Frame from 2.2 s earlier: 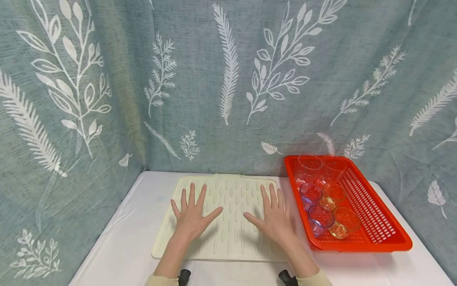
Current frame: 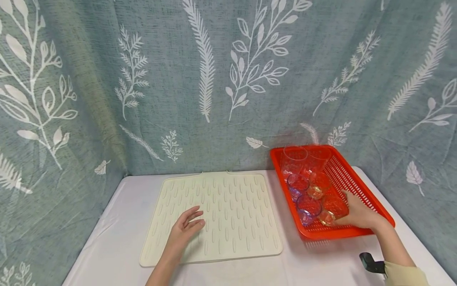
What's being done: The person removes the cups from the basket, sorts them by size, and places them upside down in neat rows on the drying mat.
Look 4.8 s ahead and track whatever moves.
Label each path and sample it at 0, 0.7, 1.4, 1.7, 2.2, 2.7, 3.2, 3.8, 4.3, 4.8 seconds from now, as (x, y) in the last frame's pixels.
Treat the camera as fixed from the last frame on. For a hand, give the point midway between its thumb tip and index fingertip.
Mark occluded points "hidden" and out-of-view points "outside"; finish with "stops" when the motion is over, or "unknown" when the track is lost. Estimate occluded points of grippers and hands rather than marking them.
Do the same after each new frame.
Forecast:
small green glass cup: (331, 212) (331, 210) (332, 206) (335, 198) (323, 186) (285, 191) (256, 205) (238, 220) (235, 224) (233, 227)
left hand: (194, 211) (192, 213) (191, 214) (189, 214) (190, 215) (193, 216) (200, 217) (210, 216) (218, 218) (221, 220)
right hand: (322, 204) (319, 209) (320, 205) (323, 197) (312, 184) (273, 190) (244, 206) (229, 219) (225, 225) (224, 226)

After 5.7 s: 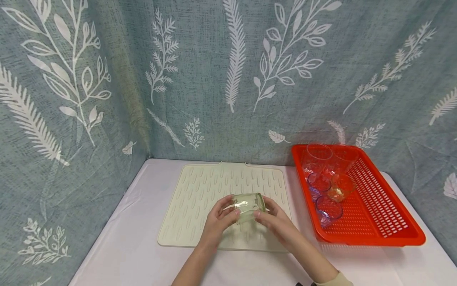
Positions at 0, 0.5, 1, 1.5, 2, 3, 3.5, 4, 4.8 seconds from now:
small green glass cup: (248, 206) (246, 205) (237, 204) (231, 194) (225, 190) (208, 175) (204, 175) stops
left hand: (227, 201) (225, 200) (212, 199) (174, 190) (167, 191) stops
right hand: (246, 201) (242, 202) (234, 199) (227, 188) (218, 183) (199, 169) (195, 168) (199, 170) (230, 174)

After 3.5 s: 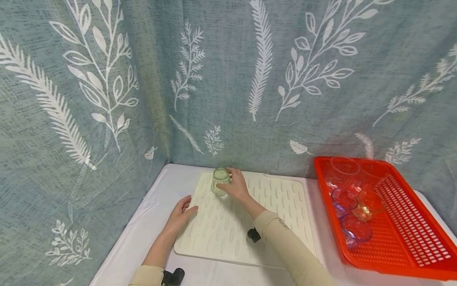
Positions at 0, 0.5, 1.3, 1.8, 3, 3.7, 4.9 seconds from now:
right hand: (213, 174) (217, 177) (249, 183) (282, 187) (349, 209) (346, 226) (340, 226)

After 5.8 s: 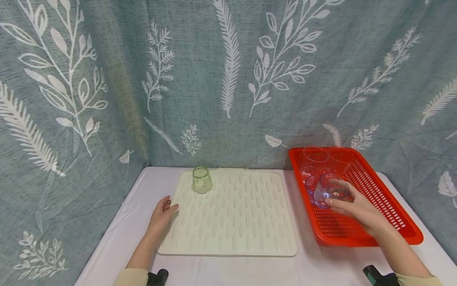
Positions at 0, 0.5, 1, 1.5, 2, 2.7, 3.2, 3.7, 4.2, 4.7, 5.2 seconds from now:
small blue glass cup: (331, 193) (307, 189) (274, 201) (258, 214) (252, 221) (250, 221) (247, 215) (245, 212) (242, 211) (243, 201) (243, 190)
left hand: (166, 198) (185, 192) (216, 199) (230, 206) (238, 211) (237, 212) (226, 205) (223, 203) (220, 204) (184, 197) (164, 202)
right hand: (316, 188) (293, 187) (261, 200) (247, 212) (240, 220) (240, 219) (244, 208) (243, 208) (240, 208) (240, 199) (240, 187)

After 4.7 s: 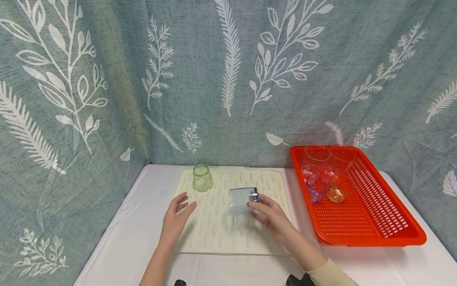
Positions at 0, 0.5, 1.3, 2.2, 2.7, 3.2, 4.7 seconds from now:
small blue glass cup: (243, 199) (244, 188) (237, 181) (228, 177) stops
left hand: (184, 195) (165, 199) (167, 203) stops
right hand: (240, 197) (241, 186) (232, 174) (219, 170) (217, 171) (219, 171) (286, 172)

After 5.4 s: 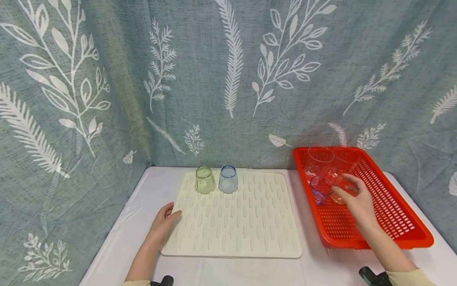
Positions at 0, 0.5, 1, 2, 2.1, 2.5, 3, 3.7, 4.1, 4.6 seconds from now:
small pale yellow glass cup: (343, 191) (343, 191) (343, 191) (344, 191) (344, 191) (347, 190) (346, 184) (344, 174) (321, 177) (292, 185)
right hand: (327, 178) (338, 182) (340, 186) (333, 187) stops

